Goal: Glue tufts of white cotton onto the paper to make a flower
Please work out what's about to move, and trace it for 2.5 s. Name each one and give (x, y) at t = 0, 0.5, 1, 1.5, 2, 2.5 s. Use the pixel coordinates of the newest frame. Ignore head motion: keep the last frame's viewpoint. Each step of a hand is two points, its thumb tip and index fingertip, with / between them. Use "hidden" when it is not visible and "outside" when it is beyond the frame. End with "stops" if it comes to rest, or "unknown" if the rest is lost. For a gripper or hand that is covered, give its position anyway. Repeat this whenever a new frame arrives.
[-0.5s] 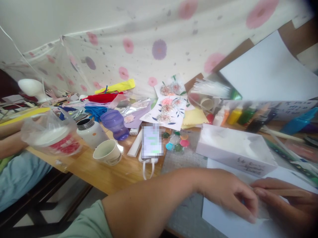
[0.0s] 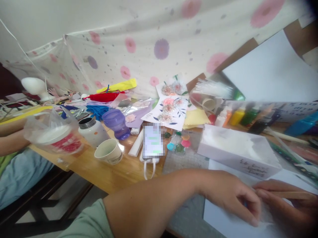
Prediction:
thin wooden stick: hidden (283, 194) (285, 194) (277, 192) (278, 187) (293, 196)
thin white cotton piece: (265, 213) (263, 212) (262, 210) (251, 190) (260, 196) (254, 187)
left hand: (256, 227)/(253, 222) (255, 225)/(252, 220) (255, 224)/(251, 220) (254, 193)/(249, 193) (243, 190)/(239, 193) (242, 188)/(239, 189)

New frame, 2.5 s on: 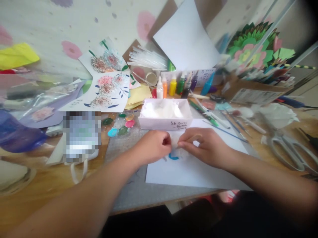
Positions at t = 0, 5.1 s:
left hand: (170, 147)/(169, 149) (168, 139)/(165, 141)

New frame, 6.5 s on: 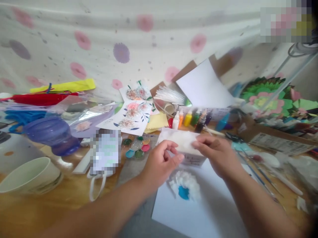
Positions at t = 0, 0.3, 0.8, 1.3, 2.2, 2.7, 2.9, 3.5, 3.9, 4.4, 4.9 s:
thin wooden stick: hidden hidden (220, 186) (214, 190) (210, 192) (207, 188) (204, 185) (226, 173) (217, 174) (208, 176) (201, 177)
thin white cotton piece: (188, 143) (180, 150) (187, 178) (190, 196) (192, 190) (190, 181) (190, 180) (193, 181) hidden hidden hidden
thin white cotton piece: hidden hidden hidden hidden hidden hidden hidden hidden hidden (198, 141) (188, 183)
left hand: (181, 155)/(177, 149) (178, 154)/(175, 155) (184, 176)/(182, 176) (185, 199)/(185, 201) (186, 184)/(187, 187) (186, 182)/(185, 186) (187, 188)/(184, 185) (188, 185)/(185, 175) (192, 204)/(189, 175) (188, 186)/(186, 173) (192, 181)/(184, 183)
right hand: (192, 143)/(194, 149) (188, 152)/(186, 154) (214, 177)/(213, 189) (201, 194)/(199, 193) (200, 195)/(197, 194) (197, 190)/(195, 193) (195, 187)/(194, 191) (223, 171)/(220, 181) (200, 140)/(197, 138) (203, 145)/(207, 147) (196, 192)/(199, 196)

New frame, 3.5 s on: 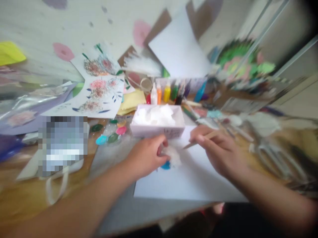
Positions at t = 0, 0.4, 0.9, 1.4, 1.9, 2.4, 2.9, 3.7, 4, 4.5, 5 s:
thin wooden stick: (200, 139) (192, 143) (185, 146) (178, 149) (181, 148) (187, 162) (183, 157) (183, 161) (180, 158) (186, 154) hidden
thin white cotton piece: hidden hidden (174, 114) (167, 157) (170, 159) (167, 159) (167, 155) (172, 156) (171, 155) (172, 156) hidden
left hand: (167, 159)/(165, 151) (171, 174)/(168, 150) (167, 160)/(165, 148) (169, 155)/(163, 158) (164, 161)/(161, 161) (164, 161)/(162, 161) (163, 160)/(160, 160) (168, 159)/(162, 155) (169, 165)/(163, 156) (167, 159)/(162, 155) (163, 151)/(158, 153)
right hand: (197, 139)/(194, 148) (177, 113)/(174, 113) (179, 117)/(183, 118) (174, 163)/(177, 166) (176, 153)/(180, 159) (177, 167)/(170, 169) (173, 160)/(171, 164) (182, 158)/(184, 170) (181, 153)/(183, 165) (188, 146)/(189, 158) (173, 120)/(168, 119)

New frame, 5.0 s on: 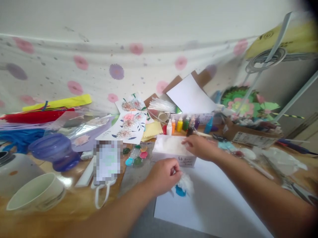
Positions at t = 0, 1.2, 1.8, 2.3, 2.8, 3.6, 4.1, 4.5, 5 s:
thin wooden stick: hidden hidden (208, 184) (203, 183) (211, 184) (195, 184) (203, 188) (202, 184) hidden
thin white cotton piece: hidden (181, 150) (189, 184) (187, 194) (189, 189) (188, 183) (190, 182) (191, 182) (189, 187)
left hand: (180, 174)/(176, 175) (176, 159)/(173, 163) (184, 179)/(180, 182) (183, 197)/(180, 200) (183, 190)/(181, 194) (184, 195)/(181, 190) (185, 184)/(180, 183) (187, 185)/(181, 183) (187, 179)/(180, 178)
right hand: (188, 147)/(183, 146) (189, 146)/(189, 147) (208, 183)/(209, 192) (196, 186)/(193, 184) (204, 184)/(201, 189) (193, 182)/(193, 189) (199, 190)/(197, 195) (200, 184)/(201, 192) unknown

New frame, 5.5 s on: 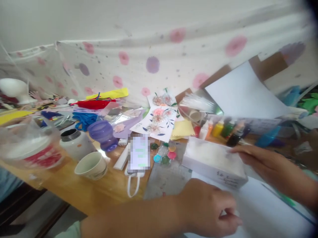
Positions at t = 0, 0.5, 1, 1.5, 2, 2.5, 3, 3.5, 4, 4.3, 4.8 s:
thin wooden stick: hidden hidden (276, 188) (280, 234) (267, 226) outside outside (264, 232) (294, 230) (298, 231) (305, 233)
thin white cotton piece: hidden hidden (235, 180) (234, 199) (236, 231) (240, 226) (239, 215) (234, 210) (234, 212) hidden hidden
left hand: (241, 226)/(229, 216) (232, 210)/(223, 206) (238, 196)/(229, 175) (229, 187)/(224, 189) (232, 221)/(228, 223) (227, 214)/(227, 216) (229, 214)/(228, 216) (223, 222)/(222, 212) (228, 216)/(220, 205) (226, 204)/(218, 200) (227, 186)/(221, 165)

